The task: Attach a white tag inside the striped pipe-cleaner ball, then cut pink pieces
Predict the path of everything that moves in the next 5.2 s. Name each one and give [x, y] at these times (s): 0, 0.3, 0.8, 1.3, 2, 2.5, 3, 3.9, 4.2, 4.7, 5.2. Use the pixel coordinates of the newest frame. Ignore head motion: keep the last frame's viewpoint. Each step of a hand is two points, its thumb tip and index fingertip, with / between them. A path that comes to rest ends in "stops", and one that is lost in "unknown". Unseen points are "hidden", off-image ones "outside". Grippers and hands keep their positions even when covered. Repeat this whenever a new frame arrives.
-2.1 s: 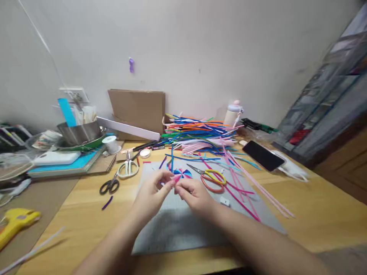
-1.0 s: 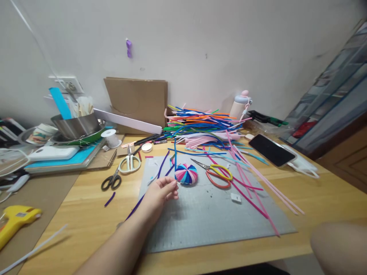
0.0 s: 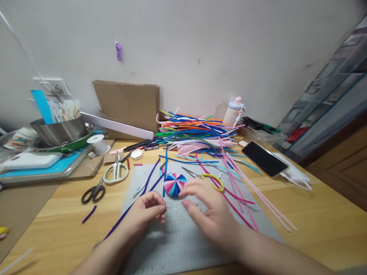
small white tag: [166, 209] [168, 209] [170, 207] [169, 206] [171, 212] [173, 211] [172, 209] [172, 211] [172, 210] [173, 213] [171, 210]
left hand: [168, 205]/[163, 206] [168, 207]/[163, 206] [172, 209]/[171, 207] [168, 207]/[171, 209] [173, 215]/[170, 220] [173, 211]/[171, 216] [169, 212]/[170, 215] [173, 211]/[171, 213] [173, 210]/[171, 211] [174, 211]/[173, 214] [172, 207]/[171, 212]
right hand: [181, 208]/[177, 195] [173, 212]/[168, 212] [173, 205]/[172, 210] [172, 205]/[170, 207] [176, 211]/[174, 215] [175, 211]/[174, 216] [176, 211]/[174, 212] [177, 216]/[170, 220] [178, 215]/[169, 217] [175, 214]/[177, 210] [169, 212]/[170, 221]

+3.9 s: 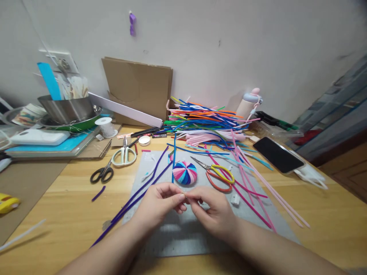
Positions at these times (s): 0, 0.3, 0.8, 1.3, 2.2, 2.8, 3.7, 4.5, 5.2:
small white tag: [185, 196] [185, 195] [186, 198] [185, 194] [186, 196] [185, 196] [182, 194] [182, 200] [187, 214]
left hand: [188, 195]/[184, 197] [188, 194]/[183, 195] [189, 196]/[186, 199] [187, 192]/[184, 197] [185, 196]/[186, 197] [185, 195]/[185, 197] [182, 187]/[182, 192] [186, 197]/[183, 201] [190, 215]/[185, 219]
right hand: [191, 201]/[184, 204] [192, 200]/[183, 201] [188, 199]/[191, 195] [185, 195]/[184, 206] [189, 198]/[189, 207] [185, 197]/[188, 205] [187, 200]/[183, 201] [187, 204]/[181, 209] [186, 217]/[184, 215]

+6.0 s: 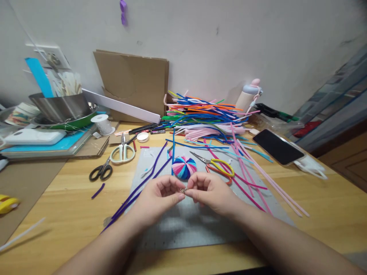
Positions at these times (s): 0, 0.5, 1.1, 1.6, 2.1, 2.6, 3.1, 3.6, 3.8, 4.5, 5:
left hand: [187, 196]/[184, 190] [182, 190]/[184, 187] [180, 189]/[184, 188] [179, 191]/[183, 188] [181, 191]/[183, 192] [181, 191]/[184, 192] [183, 190]/[180, 195] [183, 186]/[181, 187] [186, 191]/[183, 189] [186, 192]/[182, 194] [187, 195]/[183, 201]
right hand: [184, 193]/[190, 191] [186, 190]/[185, 190] [188, 191]/[190, 198] [190, 190]/[190, 198] [188, 188]/[189, 196] [187, 192]/[190, 200] [187, 192]/[191, 201] [186, 189]/[185, 192] [187, 190]/[185, 194] [189, 192]/[188, 193] [190, 195]/[188, 197]

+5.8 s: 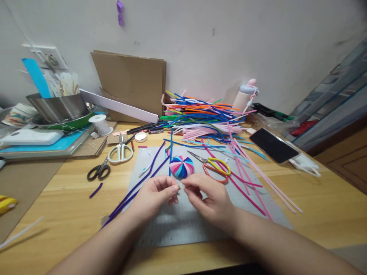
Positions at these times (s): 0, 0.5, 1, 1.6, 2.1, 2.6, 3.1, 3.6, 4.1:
small white tag: [180, 186] [179, 187] [180, 190] [178, 187] [179, 186] [180, 192] [180, 191] [180, 195] [178, 191]
left hand: [181, 187]/[177, 192] [181, 187]/[178, 192] [183, 188]/[178, 194] [177, 181]/[174, 185] [177, 183]/[174, 186] [180, 187]/[178, 192] [181, 187]/[178, 192] [181, 189]/[180, 192] [179, 187]/[175, 190]
right hand: [188, 191]/[181, 186] [190, 196]/[178, 192] [190, 197]/[178, 195] [184, 193]/[180, 188] [185, 188]/[183, 189] [186, 192]/[181, 196] [183, 193]/[182, 190] [191, 196]/[183, 194] [183, 197]/[184, 201]

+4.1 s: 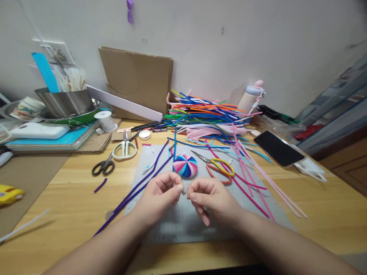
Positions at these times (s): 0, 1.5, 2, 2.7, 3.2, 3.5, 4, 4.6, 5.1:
small white tag: [184, 189] [185, 188] [186, 186] [185, 187] [184, 195] [185, 202] [188, 203] [187, 188] [186, 186]
left hand: [185, 186]/[181, 188] [188, 183]/[183, 186] [187, 181]/[185, 184] [186, 182]/[187, 184] [187, 191]/[185, 195] [188, 198]/[187, 203] [191, 204]/[184, 199] [188, 188]/[185, 186] [187, 184]/[182, 184]
right hand: [189, 195]/[189, 199] [186, 194]/[190, 198] [186, 191]/[188, 195] [190, 191]/[183, 193] [190, 197]/[188, 202] [187, 205]/[189, 199] [187, 205]/[187, 203] [189, 189]/[188, 186] [191, 188]/[191, 191]

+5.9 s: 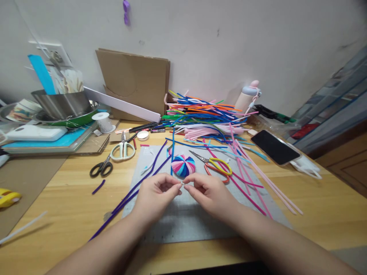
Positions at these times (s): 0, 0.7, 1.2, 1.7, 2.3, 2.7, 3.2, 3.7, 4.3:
small white tag: [183, 184] [184, 186] [182, 189] [183, 194] [186, 197] [186, 197] [184, 190] stops
left hand: [183, 186]/[182, 187] [186, 188]/[182, 188] [187, 191]/[181, 189] [185, 195]/[183, 197] [185, 198]/[183, 202] [185, 198]/[182, 203] [186, 190]/[181, 194] [189, 192]/[182, 194] [186, 185]/[182, 188]
right hand: [186, 188]/[183, 186] [185, 185]/[187, 190] [185, 190]/[181, 192] [187, 192]/[184, 196] [189, 194]/[186, 197] [190, 195]/[188, 198] [187, 191]/[185, 194] [190, 191]/[187, 194] [190, 195]/[180, 190]

